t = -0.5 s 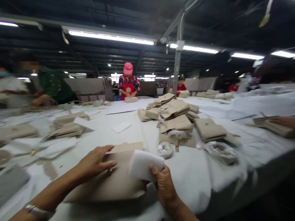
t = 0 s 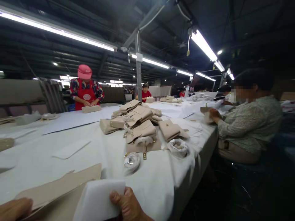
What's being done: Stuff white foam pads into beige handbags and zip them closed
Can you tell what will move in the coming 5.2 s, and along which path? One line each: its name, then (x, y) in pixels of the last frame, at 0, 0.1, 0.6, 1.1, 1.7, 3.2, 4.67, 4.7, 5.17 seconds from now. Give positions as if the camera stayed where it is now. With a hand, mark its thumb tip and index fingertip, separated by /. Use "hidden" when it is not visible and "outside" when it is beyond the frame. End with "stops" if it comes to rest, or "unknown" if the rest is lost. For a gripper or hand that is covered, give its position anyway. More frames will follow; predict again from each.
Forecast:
white foam pad: (99, 200) (97, 202) (104, 201) outside outside outside hidden hidden hidden
right hand: (112, 197)/(108, 191) (109, 201)/(109, 191) (114, 191)/(115, 190) outside/(34, 208) outside outside unknown

